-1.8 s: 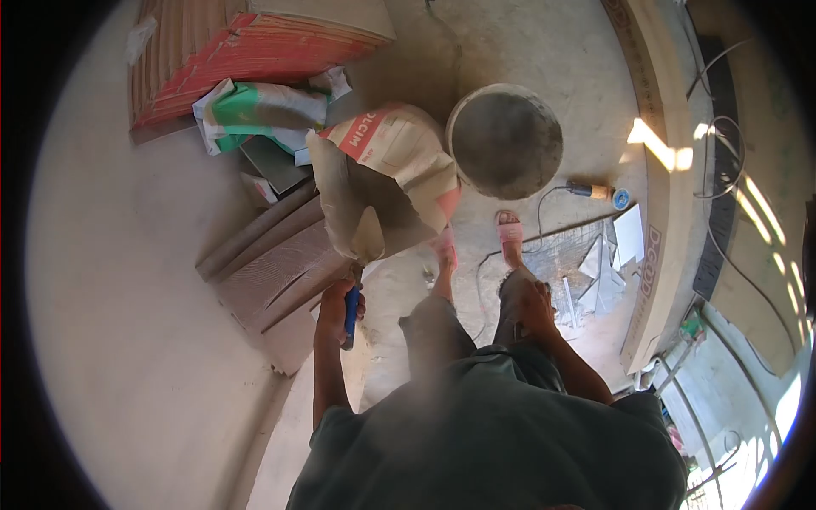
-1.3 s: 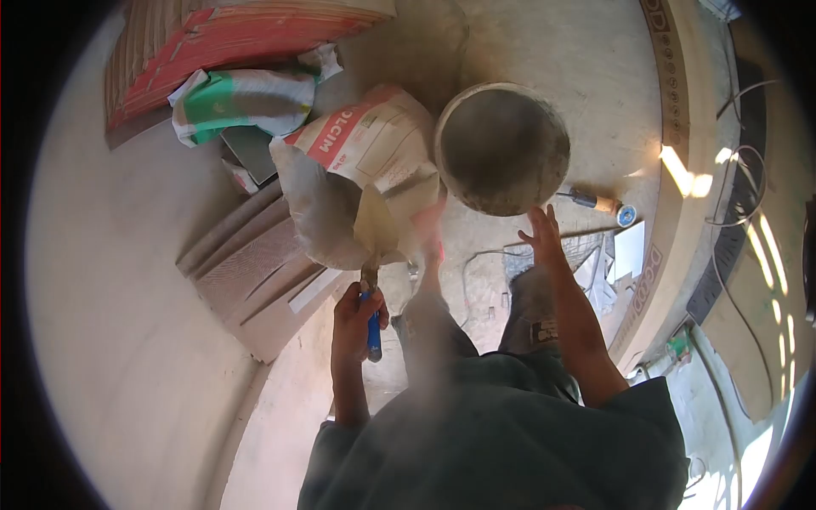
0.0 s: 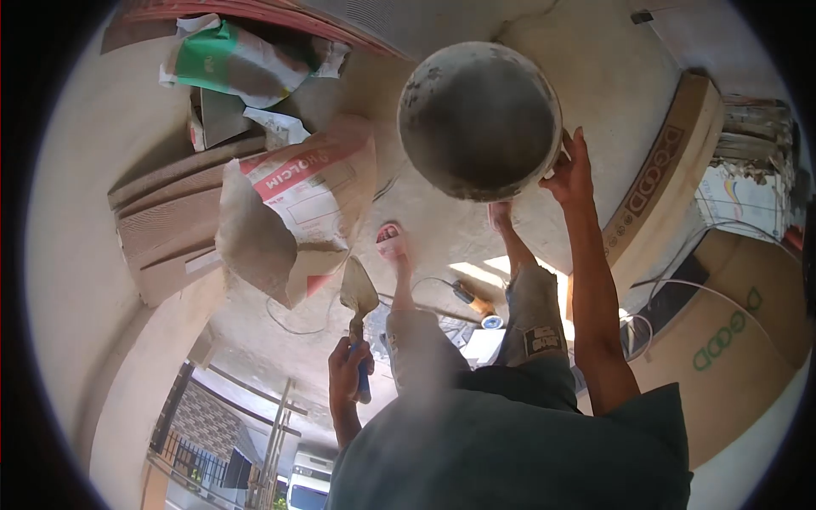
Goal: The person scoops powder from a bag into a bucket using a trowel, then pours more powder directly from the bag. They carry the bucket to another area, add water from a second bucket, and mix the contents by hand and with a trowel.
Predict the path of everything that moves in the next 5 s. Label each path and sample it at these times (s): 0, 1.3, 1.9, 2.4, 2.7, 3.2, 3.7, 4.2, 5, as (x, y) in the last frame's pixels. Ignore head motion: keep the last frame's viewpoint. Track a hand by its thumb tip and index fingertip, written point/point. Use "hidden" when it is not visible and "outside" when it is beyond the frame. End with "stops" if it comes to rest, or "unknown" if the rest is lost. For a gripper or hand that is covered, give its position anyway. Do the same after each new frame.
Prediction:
blue-handled trowel: (358, 321) (302, 278) (215, 277) (173, 235) (177, 129) (172, 116) hidden hidden (711, 136)
white mixing bucket with cement: (479, 122) (550, 108) stops
green and white powder bag: (240, 61) (240, 61) (227, 52) (274, 76) (268, 75) (248, 79) (189, 99) (85, 156) (524, 192)
left hand: (366, 342)/(364, 345) (322, 312)/(325, 303) (222, 299)/(229, 296) (183, 245)/(187, 248) (202, 117)/(197, 138) (203, 114)/(199, 115) (55, 230)/(57, 219) unknown
right hand: (584, 132)/(556, 128) (463, 180)/(453, 193) (169, 75)/(156, 64) (231, 147)/(225, 141) (231, 148)/(218, 135) (205, 72)/(212, 70) (177, 4)/outside (473, 332)/(464, 256) (573, 296)/(560, 284)

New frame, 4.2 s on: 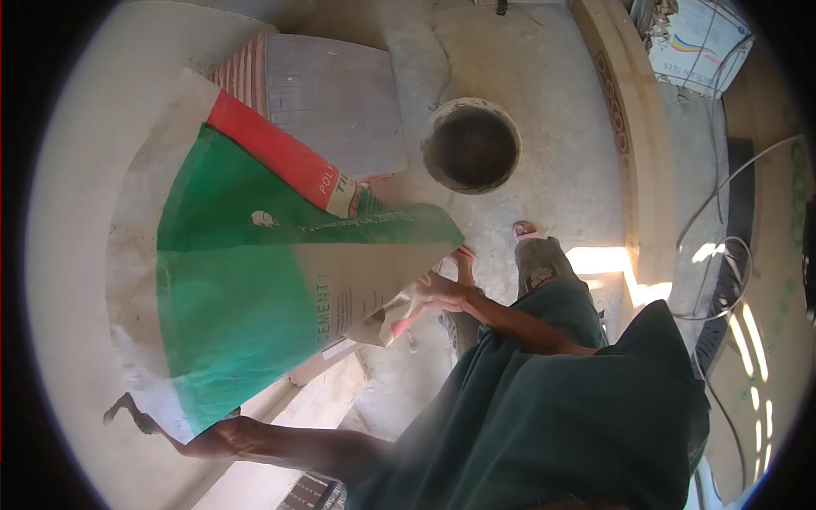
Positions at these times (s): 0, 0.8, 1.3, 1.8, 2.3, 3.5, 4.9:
blue-handled trowel: (138, 416) (371, 155) (428, 100) (476, 100) (457, 118) (440, 118) (438, 150)
green and white powder bag: (261, 255) (487, 179) (521, 198) (540, 204) (532, 204) (519, 191) (510, 204)
left hand: (158, 406)/(143, 387) (404, 157)/(403, 159) (451, 123)/(447, 123) (501, 127)/(493, 126) (477, 142)/(467, 136) (460, 148)/(453, 143) (460, 177)/(452, 174)
right hand: (416, 286)/(416, 257) (539, 250)/(536, 250) (505, 320)/(513, 298) (494, 329)/(500, 306) (501, 284)/(492, 278) (508, 264)/(484, 273) (478, 286)/(489, 268)

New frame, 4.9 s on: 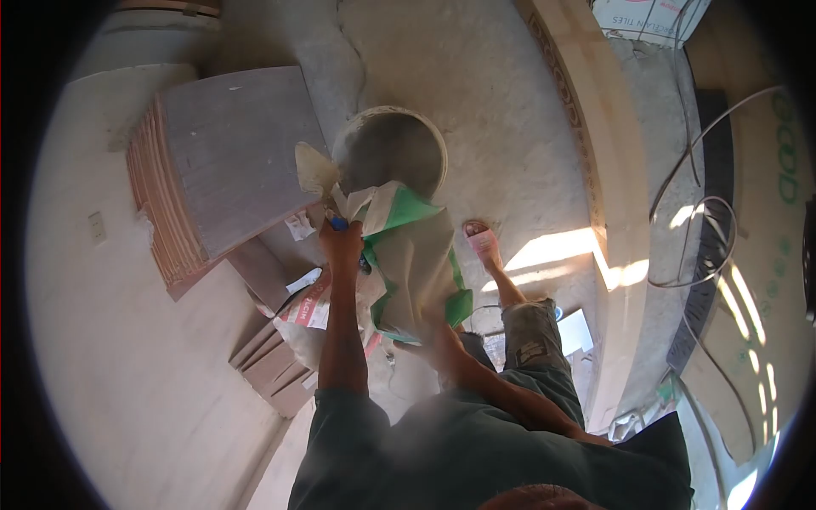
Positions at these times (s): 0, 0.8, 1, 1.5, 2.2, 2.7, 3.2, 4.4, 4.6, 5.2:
blue-handled trowel: (328, 200) (344, 197) (328, 201) (335, 183) (347, 154) (345, 209) (326, 115) (338, 129) (331, 142) (238, 326)
green and white powder bag: (411, 261) (410, 261) (408, 269) (405, 276) (390, 253) (402, 259) (373, 284) (383, 278) (385, 281) (340, 295)
left hand: (359, 225)/(351, 222) (366, 228)/(355, 226) (362, 234)/(353, 233) (363, 225)/(352, 224) (363, 188)/(351, 190) (371, 233)/(362, 236) (350, 158)/(338, 161) (363, 181)/(350, 174) (357, 184)/(343, 181) (277, 349)/(270, 355)
right hand: (403, 342)/(416, 314) (408, 325)/(398, 313) (405, 343)/(394, 332) (401, 367)/(388, 355) (393, 292)/(375, 293) (392, 313)/(388, 311) (365, 376)/(362, 370) (367, 366)/(352, 366) (368, 358)/(356, 355) (427, 326)/(441, 325)

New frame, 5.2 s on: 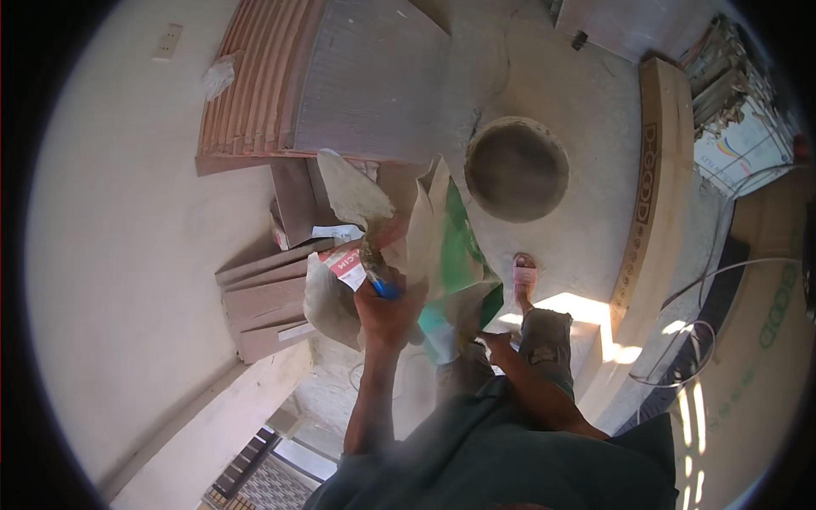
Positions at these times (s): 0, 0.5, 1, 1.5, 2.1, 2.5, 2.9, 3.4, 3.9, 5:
blue-handled trowel: (370, 236) (273, 227) (189, 250) (263, 240) (507, 174) hidden hidden hidden hidden hidden
green and white powder bag: (449, 261) (382, 195) (288, 196) (332, 210) stops
left hand: (418, 287)/(403, 290) (305, 254)/(297, 255) (218, 245)/(212, 252) (286, 244)/(287, 248) (508, 196)/(502, 190) (508, 203)/(504, 199) (528, 196)/(528, 199) (529, 197)/(524, 198) (520, 196)/(511, 182) (496, 198)/(494, 194)
right hand: (475, 328)/(481, 332) (362, 157)/(374, 162) (277, 190)/(288, 191) (345, 212)/(350, 206) (601, 250)/(611, 241) (620, 247)/(626, 244) (621, 235)/(628, 233) (613, 225)/(620, 227) (605, 240)/(610, 241) (607, 284)/(609, 287)

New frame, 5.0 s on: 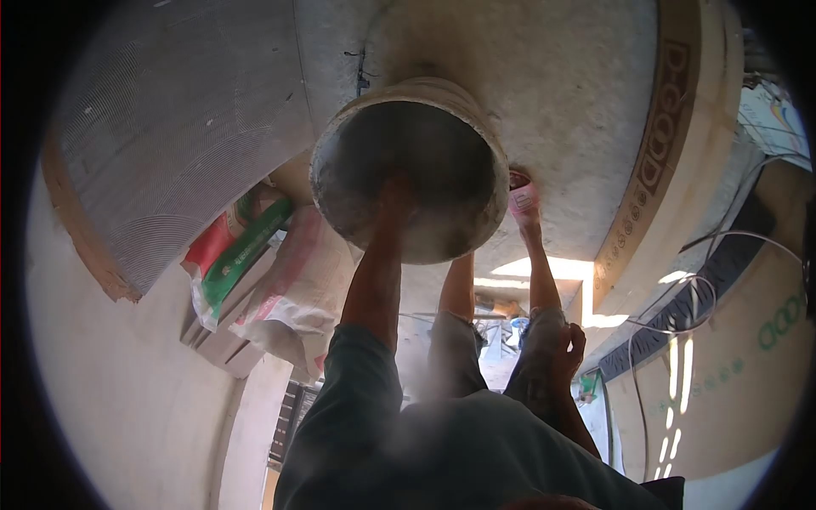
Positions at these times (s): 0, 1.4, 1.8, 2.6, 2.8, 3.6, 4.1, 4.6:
blue-handled trowel: hidden (428, 186) (421, 222) (410, 463) (388, 465) (323, 428) (271, 401) (239, 374)
white mixing bucket with cement: (409, 172) (410, 177) (405, 229) (396, 469) (377, 470) (317, 433) (266, 406) (233, 377)
left hand: (406, 188)/(403, 180) (392, 274)/(416, 257) (387, 301)/(410, 270) (422, 497)/(417, 480) (407, 491)/(401, 477) (334, 449)/(333, 439) (278, 417)/(277, 409) (239, 388)/(241, 381)
right hand: (566, 332)/(571, 327) (400, 77)/(428, 84) (352, 173)/(402, 155) (360, 464)/(368, 458) (347, 474)/(352, 466) (296, 436)/(300, 430) (250, 412)/(254, 408) (220, 379)/(223, 373)

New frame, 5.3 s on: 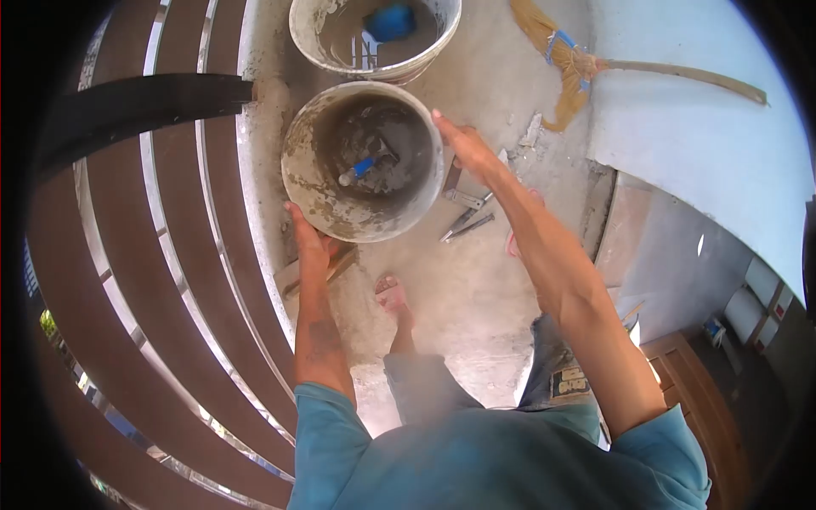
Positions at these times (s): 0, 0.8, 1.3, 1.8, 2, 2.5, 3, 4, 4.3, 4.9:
blue-handled trowel: (371, 159) hidden hidden (353, 162) (353, 162) (366, 169) (380, 176) hidden hidden hidden
white mixing bucket with cement: (363, 162) (346, 162) stops
blue sponge: (389, 23) (389, 23) (382, 49) (371, 98) (382, 142) (362, 16) (326, 39) (326, 39) (369, 49) (260, 117)
left hand: (289, 209)/(308, 205) (384, 44)/(380, 3) (393, 48)/(375, 32) (375, 99)/(341, 76) (390, 153)/(364, 140) (362, 178)/(352, 172) (381, 186)/(380, 187) (384, 177)/(379, 178) (393, 155)/(398, 156) (386, 193)/(391, 194)
right hand: (436, 123)/(442, 132) outside (383, 38)/(390, 40) (359, 82)/(366, 81) (366, 145)/(369, 143) (342, 7)/outside (395, 55)/(398, 38) (380, 53)/(356, 29) (400, 53)/(379, 40) (361, 83)/(345, 77)

